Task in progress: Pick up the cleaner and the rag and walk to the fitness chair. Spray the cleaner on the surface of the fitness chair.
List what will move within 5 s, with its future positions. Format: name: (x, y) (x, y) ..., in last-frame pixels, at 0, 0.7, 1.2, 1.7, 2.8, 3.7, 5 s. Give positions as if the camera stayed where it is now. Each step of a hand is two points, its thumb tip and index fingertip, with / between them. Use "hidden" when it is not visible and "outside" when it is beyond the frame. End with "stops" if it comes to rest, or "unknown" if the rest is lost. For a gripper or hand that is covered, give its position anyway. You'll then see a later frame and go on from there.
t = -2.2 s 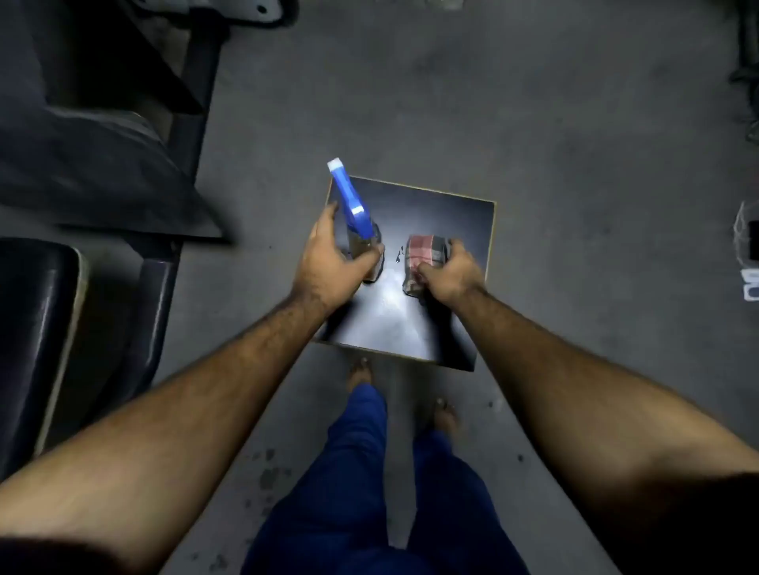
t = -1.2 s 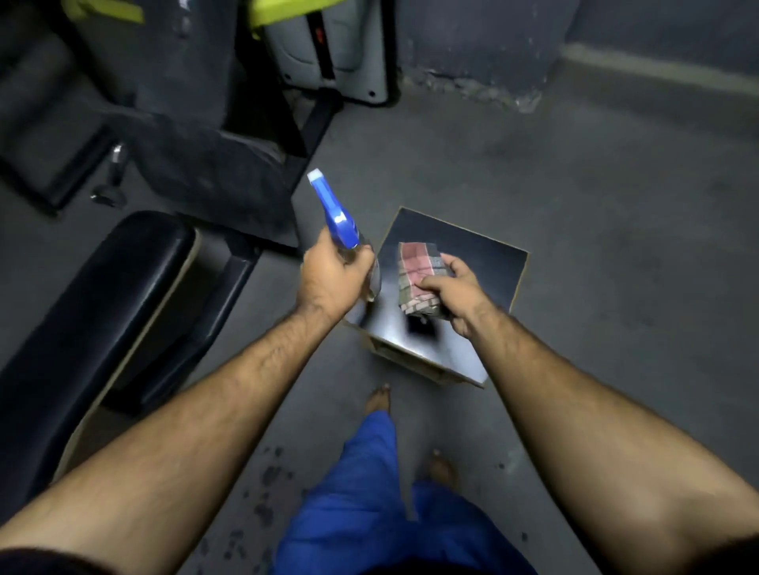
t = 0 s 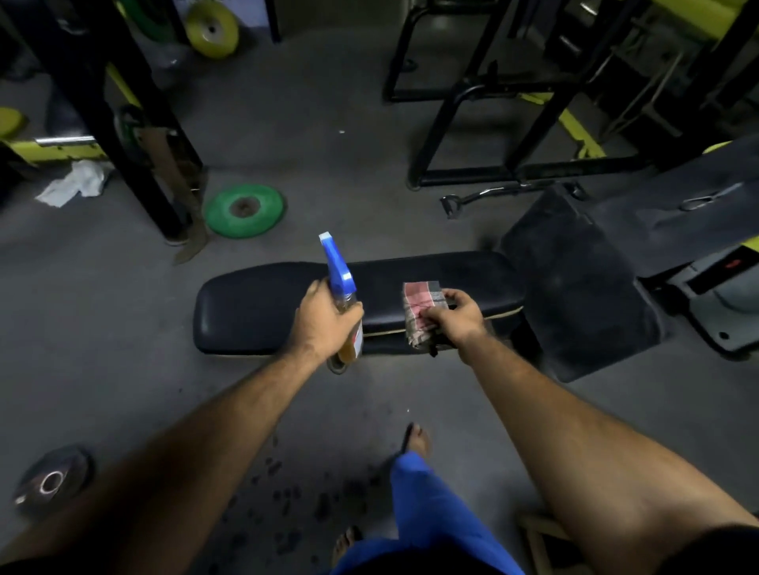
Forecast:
spray bottle with blue nozzle: (345, 313) (358, 250) (356, 259) (353, 247) (276, 288) (278, 299) (375, 320)
folded red and gray plaid rag: (423, 312) (391, 272) (388, 282) (395, 284) stops
left hand: (359, 304)/(346, 297) (370, 252)/(360, 251) (367, 258)/(352, 255) (329, 273)/(316, 257) (237, 297)/(219, 293) (267, 308)/(242, 293) (329, 318)/(305, 302)
right hand: (423, 313)/(435, 297) (391, 264)/(397, 256) (386, 271)/(399, 265) (340, 251)/(351, 234) (246, 268)/(252, 269) (247, 279)/(252, 278) (358, 288)/(363, 291)

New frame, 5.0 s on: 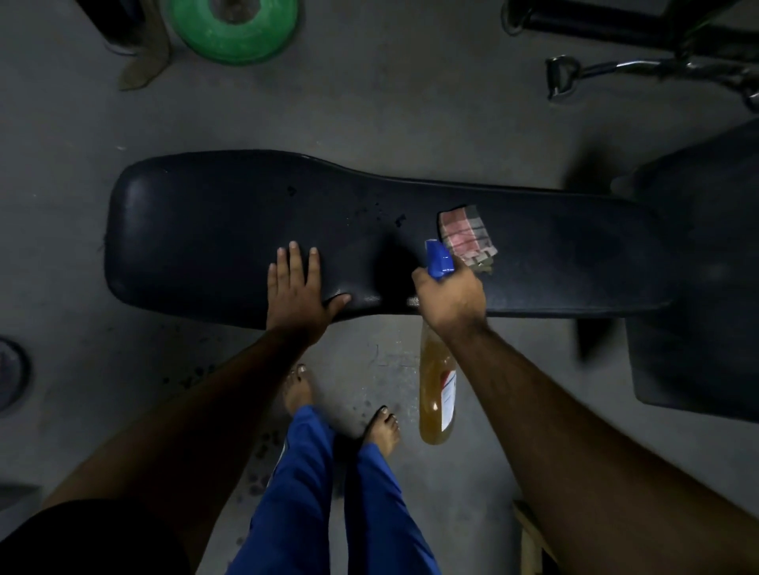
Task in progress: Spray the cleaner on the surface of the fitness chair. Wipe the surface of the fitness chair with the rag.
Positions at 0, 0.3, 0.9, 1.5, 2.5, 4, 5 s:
spray bottle with blue nozzle: (438, 346) (429, 372) (315, 382) (213, 305) (275, 318) (604, 222) (604, 230)
folded red and gray plaid rag: (467, 237) (467, 237) (467, 237) (467, 237) (467, 237) (464, 234) (454, 228)
left hand: (348, 294)/(309, 250) (348, 295)/(310, 249) (229, 289)/(195, 256) (163, 281)/(122, 251) (191, 286)/(170, 251) (534, 268)/(521, 232) (393, 243)/(381, 214)
right hand: (417, 269)/(426, 276) (400, 302)/(410, 314) (262, 320)/(272, 328) (124, 239)/(135, 248) (201, 245)/(221, 257) (613, 198)/(650, 180) (445, 242)/(448, 216)

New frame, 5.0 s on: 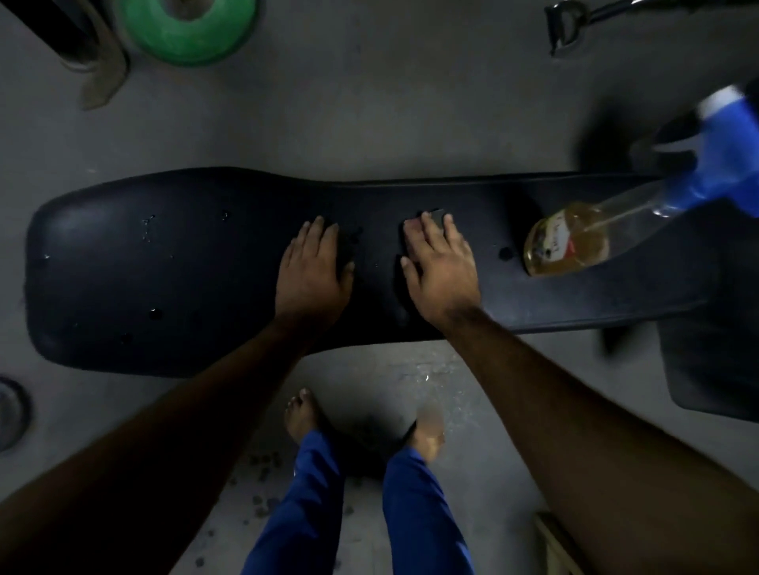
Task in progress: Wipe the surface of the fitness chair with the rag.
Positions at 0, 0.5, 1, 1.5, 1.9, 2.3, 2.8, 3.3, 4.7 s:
folded red and gray plaid rag: (427, 234) (372, 226) (380, 202) (299, 226) (352, 231) (444, 219) (398, 297) (451, 272) (358, 272)
left hand: (347, 264)/(331, 230) (311, 248)/(306, 218) (299, 254)/(286, 222) (274, 257)/(265, 228) (291, 278)/(288, 243) (317, 294)/(317, 260) (349, 297)/(332, 263) (310, 288)/(311, 267) (202, 295)/(195, 261)
right hand: (409, 258)/(412, 224) (366, 260)/(358, 223) (377, 231)/(369, 194) (292, 270)/(281, 233) (356, 268)/(343, 229) (417, 242)/(433, 204) (391, 336)/(380, 295) (438, 296)/(434, 262) (331, 304)/(351, 256)

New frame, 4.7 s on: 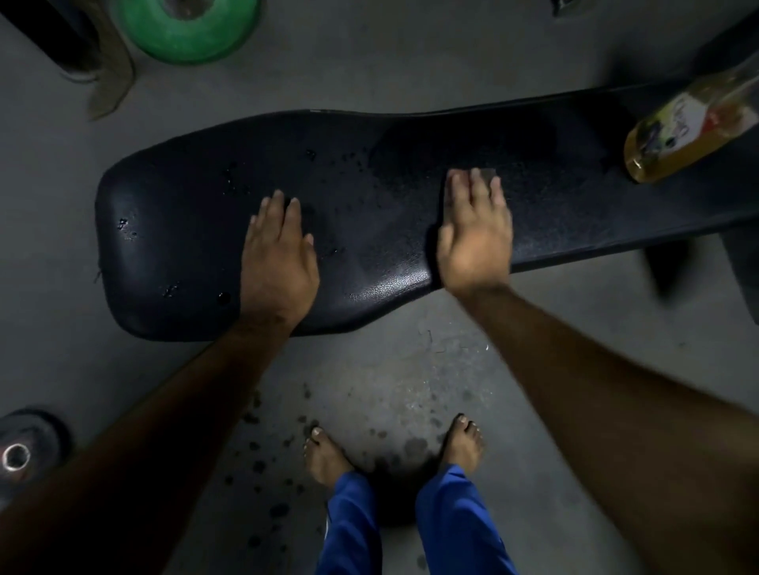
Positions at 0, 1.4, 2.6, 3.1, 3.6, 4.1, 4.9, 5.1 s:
folded red and gray plaid rag: (471, 191) (393, 117) (304, 98) (246, 109) (220, 178) (343, 171) (212, 285) (247, 224)
left hand: (305, 237)/(291, 204) (265, 180)/(246, 150) (255, 179)/(244, 151) (216, 225)/(201, 194) (204, 230)/(199, 200) (210, 260)/(202, 224) (140, 270)/(130, 236) (131, 270)/(118, 233)
right hand: (448, 229)/(457, 178) (364, 147)/(386, 109) (294, 124)/(296, 99) (252, 141)/(236, 110) (223, 222)/(213, 180) (327, 207)/(335, 161) (197, 336)/(200, 274) (231, 275)/(238, 218)

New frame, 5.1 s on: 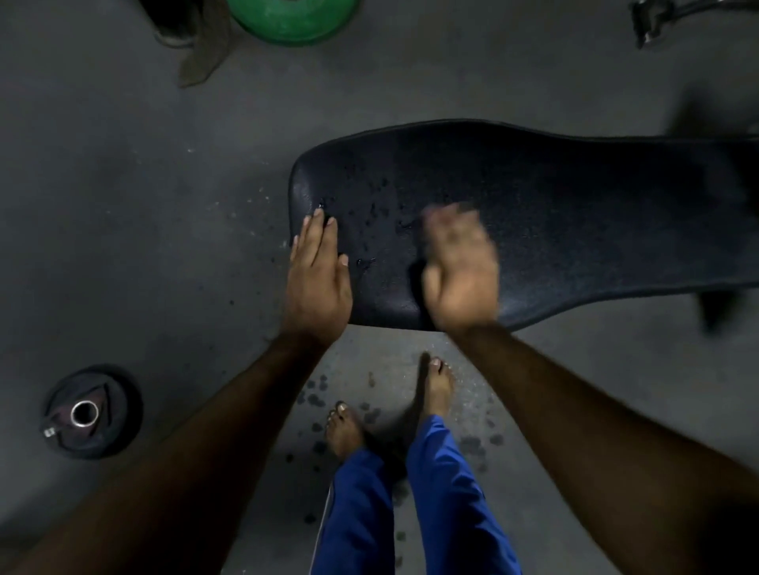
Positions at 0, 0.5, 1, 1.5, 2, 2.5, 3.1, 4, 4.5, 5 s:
folded red and gray plaid rag: (449, 224) (364, 218) (382, 134) (316, 134) (297, 210) (298, 270) (387, 198) (406, 197) (511, 192) (601, 216)
left hand: (338, 253)/(325, 217) (337, 251)/(319, 215) (333, 251)/(312, 214) (330, 247)/(306, 224) (287, 268)/(266, 240) (268, 280)/(250, 252) (285, 269)/(272, 242) (362, 249)/(343, 197) (442, 228)/(426, 188) (524, 238)/(515, 201)
right hand: (429, 270)/(433, 216) (370, 272)/(346, 224) (362, 167)/(360, 134) (318, 156)/(302, 143) (327, 249)/(290, 235) (315, 310)/(289, 279) (377, 244)/(366, 194) (429, 241)/(399, 200) (498, 242)/(494, 192) (594, 262)/(587, 212)

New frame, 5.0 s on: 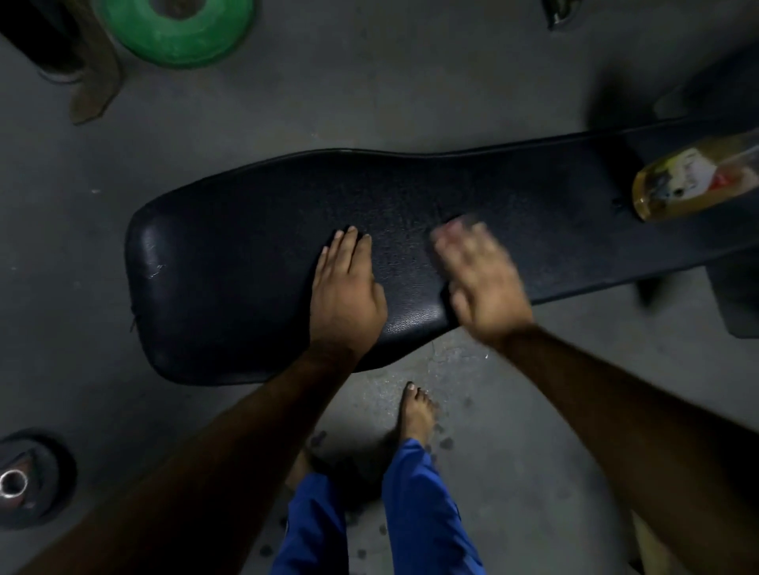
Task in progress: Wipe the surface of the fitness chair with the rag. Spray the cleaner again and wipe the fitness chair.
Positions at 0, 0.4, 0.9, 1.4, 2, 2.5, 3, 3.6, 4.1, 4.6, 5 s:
spray bottle with blue nozzle: (717, 170) (717, 170) (717, 170) (717, 170) (717, 170) (697, 146) (654, 236) (644, 271) (703, 267) (753, 253) (757, 275)
folded red and gray plaid rag: (458, 238) (530, 202) (507, 199) (519, 206) (512, 219) stops
left hand: (368, 277)/(363, 235) (421, 256)/(413, 219) (503, 255)/(474, 208) (509, 249)/(479, 207) (701, 195)/(672, 182) (682, 168)/(657, 148) (589, 178)/(566, 166) (604, 193)/(561, 171) (678, 203)/(643, 176) (741, 213)/(713, 176) (750, 218)/(712, 179)
right hand: (458, 285)/(446, 234) (499, 241)/(513, 194) (521, 240)/(511, 193) (551, 212)/(533, 201) outside outside (705, 122)/(723, 126) (668, 155)/(666, 168) (753, 154)/(750, 165) outside outside

